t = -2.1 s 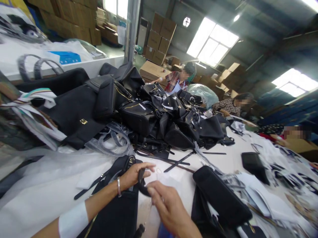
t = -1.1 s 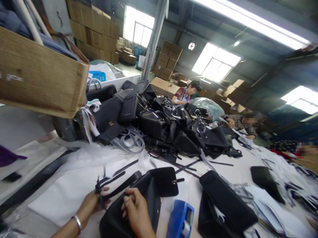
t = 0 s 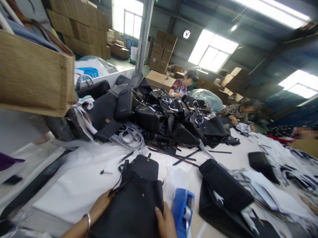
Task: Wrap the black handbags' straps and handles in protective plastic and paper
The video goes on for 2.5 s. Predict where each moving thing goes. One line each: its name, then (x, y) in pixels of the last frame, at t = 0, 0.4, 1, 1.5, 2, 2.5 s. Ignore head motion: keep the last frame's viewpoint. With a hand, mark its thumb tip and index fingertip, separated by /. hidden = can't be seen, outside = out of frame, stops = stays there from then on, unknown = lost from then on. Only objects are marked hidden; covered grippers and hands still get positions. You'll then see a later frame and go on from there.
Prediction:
black leather handbag with straps: (134, 202) (130, 217) (130, 220) (134, 213) (133, 203) (132, 202)
left hand: (118, 190)/(119, 191) (114, 198)/(114, 205) (109, 183)/(111, 185) (114, 218)/(121, 203) (117, 202)/(121, 197) (132, 184)/(133, 187)
right hand: (155, 207)/(156, 202) (147, 223)/(156, 204) outside/(120, 235) outside/(132, 225) unknown

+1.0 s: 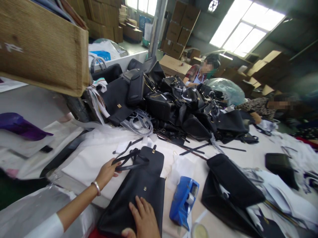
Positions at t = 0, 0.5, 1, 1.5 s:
black leather handbag with straps: (138, 195) (141, 190) (141, 182) (140, 180)
left hand: (121, 162)/(122, 164) (124, 191)/(130, 180) (127, 179)/(130, 175) (140, 165)/(142, 168)
right hand: (124, 232)/(129, 205) (137, 215)/(139, 199) unknown

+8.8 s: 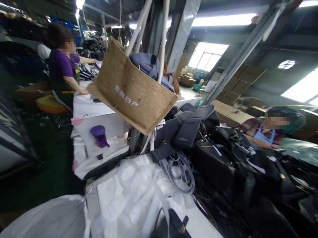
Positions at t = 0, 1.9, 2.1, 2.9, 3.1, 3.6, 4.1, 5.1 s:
black leather handbag with straps: (171, 226) (171, 226) (171, 226) (171, 226) (171, 226) outside outside outside

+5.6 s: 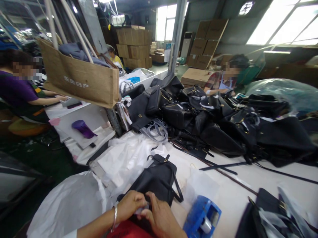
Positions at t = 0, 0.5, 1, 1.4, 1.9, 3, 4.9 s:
clear plastic strap sleeve: (142, 209) (144, 209) (141, 204) (142, 208) (142, 205) (145, 197) (128, 193)
left hand: (148, 202)/(145, 211) (149, 201)/(146, 211) (146, 199)/(143, 207) (149, 200)/(144, 214) (146, 200)/(141, 208) (151, 191)/(151, 198) (150, 209)/(150, 205)
right hand: (146, 210)/(146, 198) (151, 206)/(149, 206) (155, 204)/(155, 192) (152, 207)/(149, 196) (154, 210)/(152, 208) (156, 200)/(154, 200) (172, 185)/(170, 184)

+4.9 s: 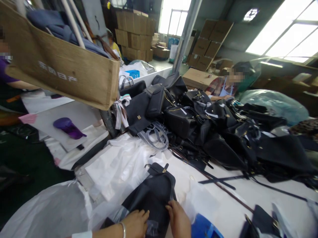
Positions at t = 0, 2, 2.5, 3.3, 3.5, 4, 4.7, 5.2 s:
black leather handbag with straps: (148, 198) hidden (150, 195) (153, 202) stops
clear plastic strap sleeve: (122, 214) (145, 221) stops
clear plastic strap sleeve: hidden (137, 176) (146, 165) (150, 185) (151, 191) (149, 187) (147, 188) (148, 191)
left hand: (147, 236)/(147, 229) (145, 163)/(150, 154) (146, 161)/(144, 161) (150, 185)/(148, 185) (154, 194)/(155, 186) (154, 188)/(149, 187) (152, 188)/(148, 188) (153, 190)/(150, 194)

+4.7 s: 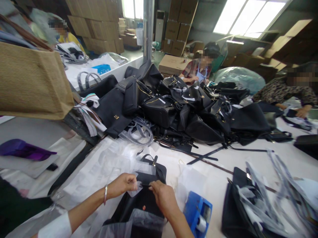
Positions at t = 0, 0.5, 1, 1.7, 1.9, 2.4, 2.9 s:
black leather handbag with straps: (142, 200) (143, 202) (144, 202) (147, 201) (148, 201) (148, 201) (147, 205)
clear plastic strap sleeve: (134, 189) (137, 192) (137, 196) (139, 202) (140, 201) (144, 200) (153, 198)
left hand: (138, 188)/(134, 189) (140, 189)/(138, 193) (141, 192)/(139, 197) (142, 196)/(141, 201) (142, 197)/(141, 202) (145, 197)/(144, 202) (157, 196)/(157, 201)
right hand: (153, 187)/(151, 189) (148, 194)/(145, 189) (150, 196)/(149, 194) (147, 201)/(145, 200) (151, 204)/(145, 195) (151, 203)/(147, 197) unknown

